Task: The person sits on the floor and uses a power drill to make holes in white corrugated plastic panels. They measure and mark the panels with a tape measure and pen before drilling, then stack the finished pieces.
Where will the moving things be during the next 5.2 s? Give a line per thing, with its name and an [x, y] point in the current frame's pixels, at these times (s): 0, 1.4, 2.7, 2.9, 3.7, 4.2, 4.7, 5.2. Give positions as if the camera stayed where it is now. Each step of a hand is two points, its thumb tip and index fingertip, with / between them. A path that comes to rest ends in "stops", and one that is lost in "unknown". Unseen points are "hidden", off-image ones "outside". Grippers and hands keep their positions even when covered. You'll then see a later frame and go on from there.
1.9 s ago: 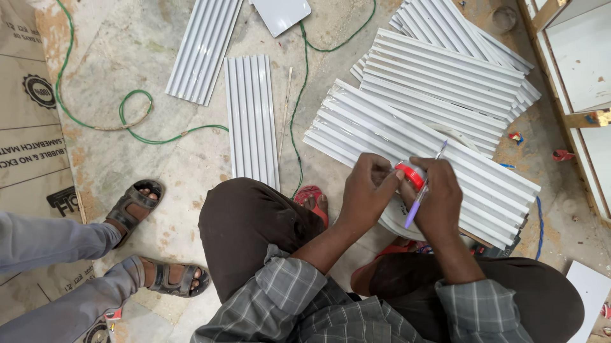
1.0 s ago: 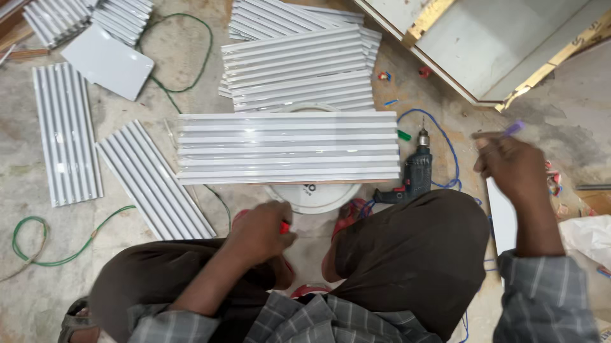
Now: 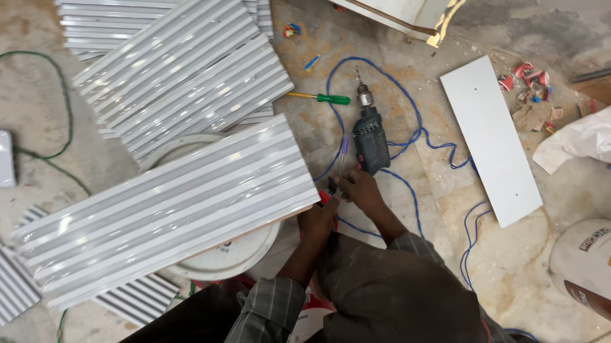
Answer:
purple pen: [343, 157] [304, 153] hidden hidden hidden hidden hidden hidden
dark blue power drill: [370, 138] [383, 145] [478, 158] [438, 171] [368, 192] [361, 190] [354, 195] [335, 204]
metal drill bit: [358, 74] [357, 85] [320, 155] [301, 168] [266, 184] hidden hidden hidden
white corrugated plastic panel: [170, 212] [170, 212] [167, 231] stops
left hand: [338, 201]/[329, 211] [271, 248]/[254, 179] [244, 261]/[240, 185] [244, 262]/[246, 192] [245, 257]/[247, 186] unknown
right hand: [336, 178]/[340, 184] [383, 169]/[379, 167] [519, 269]/[534, 216] [479, 266]/[499, 197] [391, 284]/[406, 188] [377, 281]/[391, 181] [373, 286]/[381, 186] [356, 296]/[365, 200]

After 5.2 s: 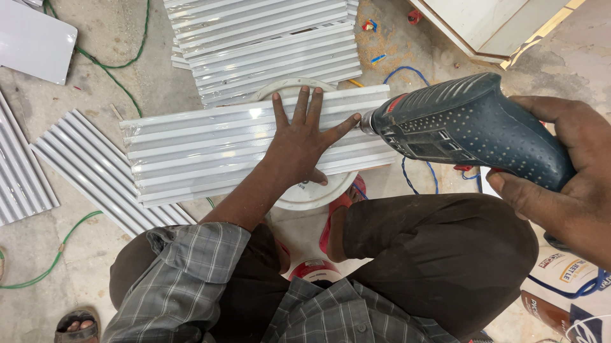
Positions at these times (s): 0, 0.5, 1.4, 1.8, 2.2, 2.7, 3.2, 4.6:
dark blue power drill: [466, 129] [466, 131] [462, 126] [455, 123] [454, 128] [454, 127] [462, 123] [418, 242]
metal drill bit: hidden [359, 130] hidden hidden hidden hidden hidden [336, 142]
white corrugated plastic panel: [261, 144] [262, 147] [258, 145] [257, 146] [257, 146] [257, 146] [264, 148] [296, 144]
left hand: [324, 189]/[359, 116] [324, 186]/[339, 105] stops
right hand: [497, 181]/[522, 112] [492, 181]/[518, 119] [492, 181]/[512, 118] [481, 178]/[502, 114] [485, 183]/[507, 119] [486, 184]/[510, 115] [493, 179]/[497, 123] [431, 290]/[450, 242]

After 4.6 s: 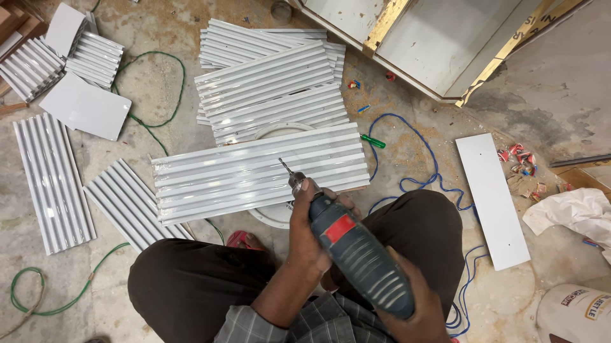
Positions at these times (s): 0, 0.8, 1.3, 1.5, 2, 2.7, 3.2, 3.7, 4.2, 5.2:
dark blue power drill: [355, 250] [368, 222] [348, 207] [348, 210] [344, 226] [347, 228] [348, 225] [350, 219] [352, 215] [352, 222]
metal drill bit: [284, 166] [304, 173] [251, 150] [251, 158] [251, 162] [256, 157] [256, 160] [268, 155] [271, 151] [262, 157]
left hand: [305, 183]/[330, 197] [352, 207]/[348, 185] [292, 162]/[307, 158] [297, 169]/[309, 164] [292, 171]/[302, 174] [301, 172]/[306, 174] [298, 173]/[306, 176] [303, 173]/[311, 162] [262, 166]/[289, 146] [303, 171]/[301, 154]
right hand: [380, 303]/[395, 257] [373, 254]/[381, 235] [376, 244]/[377, 225] [368, 241]/[375, 228] [358, 263]/[352, 249] [348, 268]/[350, 259] [363, 261]/[356, 244] [369, 253]/[357, 232] [376, 250]/[358, 233] [370, 256]/[357, 239]

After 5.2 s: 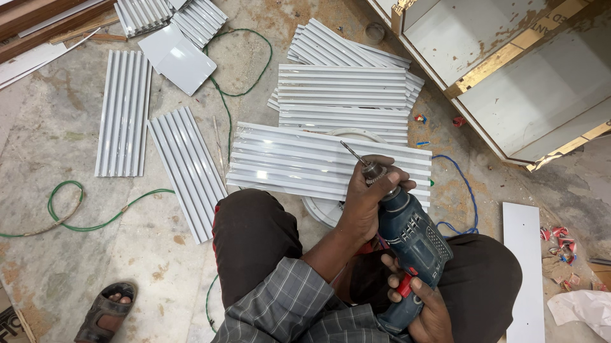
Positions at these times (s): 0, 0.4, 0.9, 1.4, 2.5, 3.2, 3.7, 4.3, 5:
dark blue power drill: [412, 238] [418, 240] [429, 234] [422, 232] [420, 263] [423, 254] [431, 231] [416, 232] [419, 235]
metal drill bit: [351, 152] [355, 151] [303, 132] [334, 156] [338, 175] [338, 175] [345, 147] [351, 121] [352, 127]
left hand: [394, 174]/[390, 160] [378, 163]/[393, 151] [327, 139]/[325, 129] [344, 166]/[321, 154] [396, 203]/[395, 202] [387, 190]/[405, 187] [348, 153]/[339, 159] [349, 142]/[355, 136] [361, 142]/[364, 141]
right hand: [414, 277]/[400, 259] [412, 281]/[409, 257] [423, 285]/[419, 254] [417, 275]/[414, 247] [404, 288]/[410, 273] [408, 290]/[409, 270] [416, 277]/[416, 255] [405, 277]/[402, 257] [406, 277]/[403, 252]

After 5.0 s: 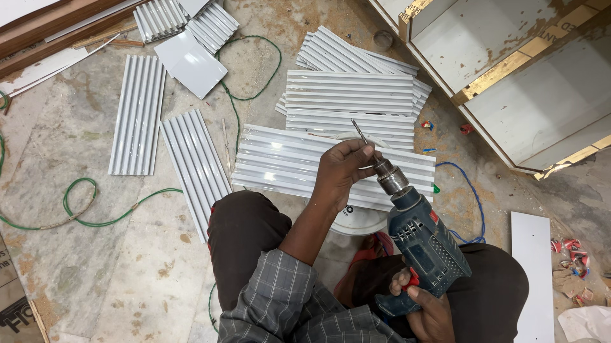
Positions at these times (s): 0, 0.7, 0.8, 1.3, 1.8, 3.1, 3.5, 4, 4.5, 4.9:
dark blue power drill: [426, 243] [426, 241] [425, 240] [424, 240] [423, 239] [419, 235] [412, 239] [402, 236] [399, 240] [393, 248]
metal drill bit: [360, 133] [365, 137] [365, 139] [366, 139] [364, 141] [356, 140] [351, 135] [344, 131] [354, 129] [348, 133]
left hand: [368, 149]/[371, 148] [370, 153]/[377, 154] [370, 154]/[378, 154] [369, 153]/[378, 154] [366, 152]/[376, 153] [371, 161]/[394, 154] [386, 174]/[405, 182] [386, 173]/[394, 177] [392, 178]/[398, 183] [382, 183]/[402, 177]
right hand: [412, 286]/[409, 260] [411, 284]/[409, 256] [411, 284]/[409, 257] [410, 283]/[408, 258] [410, 281]/[409, 258] [405, 276]/[411, 251] [394, 278]/[407, 252] [392, 272]/[403, 245] [387, 267]/[398, 241] [385, 269]/[403, 241]

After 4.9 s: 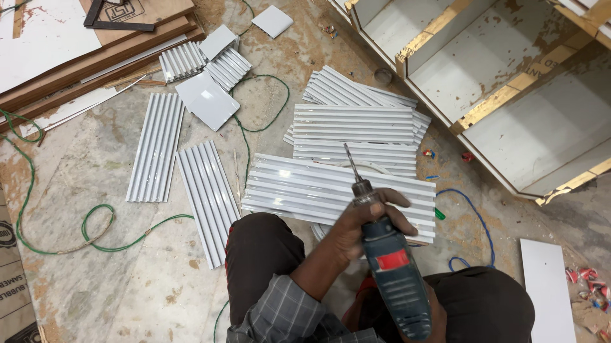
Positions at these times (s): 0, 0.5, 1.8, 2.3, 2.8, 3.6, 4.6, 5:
dark blue power drill: [394, 272] [373, 232] [381, 231] [377, 234] [375, 236] [586, 255] [563, 257] [534, 257]
metal drill bit: [350, 159] [335, 136] [333, 135] [335, 141] [343, 138] [478, 138] [481, 153] [445, 173]
white corrugated plastic panel: [339, 195] [339, 195] [339, 195] [339, 195] [339, 195] [341, 189] [280, 113] [332, 186]
left hand: [381, 206]/[401, 201] [368, 175]/[362, 177] [352, 158]/[369, 173] [359, 169]/[367, 178] [368, 174]/[365, 179] [337, 200]/[344, 162] [274, 123]/[264, 119] [330, 199]/[317, 198]
right hand: [389, 294]/[407, 266] [395, 260]/[405, 231] [391, 270]/[408, 236] [388, 273]/[406, 239] [390, 270]/[405, 239] [564, 309]/[569, 290] [554, 318]/[545, 293] [535, 315]/[529, 298]

